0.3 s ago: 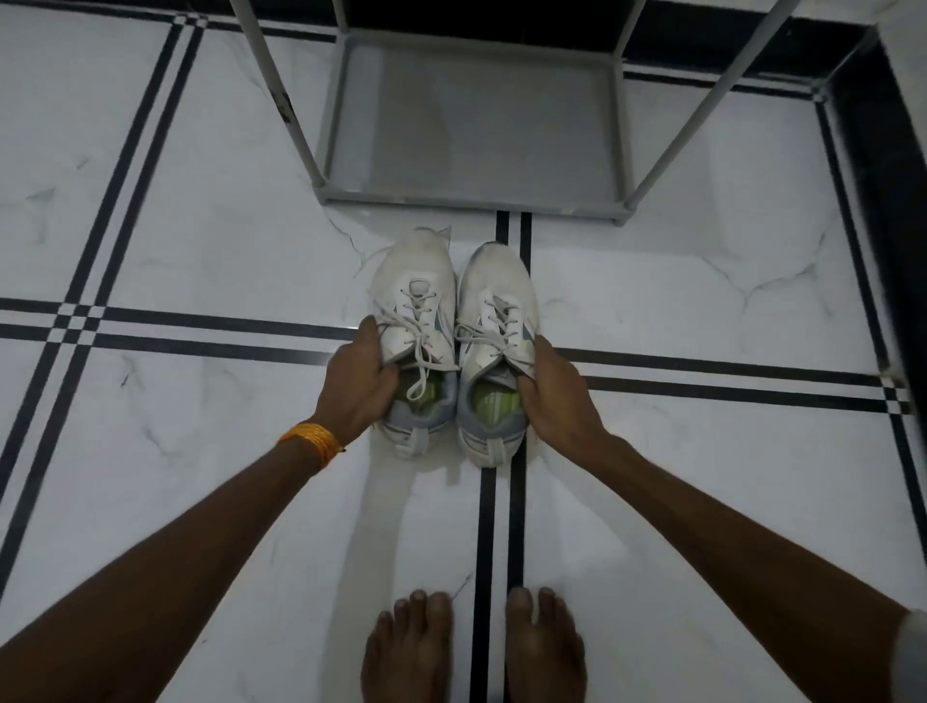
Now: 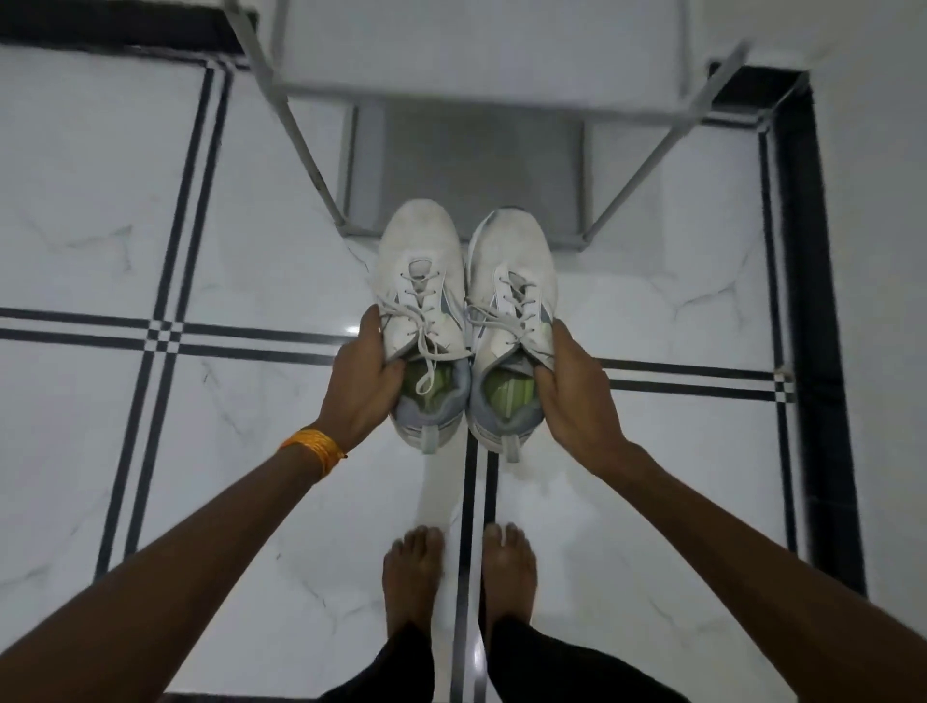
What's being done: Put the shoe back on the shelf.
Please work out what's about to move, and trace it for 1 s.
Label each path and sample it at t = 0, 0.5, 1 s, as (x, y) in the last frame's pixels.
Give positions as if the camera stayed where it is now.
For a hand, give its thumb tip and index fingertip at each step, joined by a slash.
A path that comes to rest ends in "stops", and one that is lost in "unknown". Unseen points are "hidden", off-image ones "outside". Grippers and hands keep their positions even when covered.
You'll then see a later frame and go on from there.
white sneaker: (424, 325) outside outside
white sneaker: (510, 330) outside outside
left hand: (405, 347)/(400, 307) outside outside
right hand: (538, 358)/(539, 322) outside outside

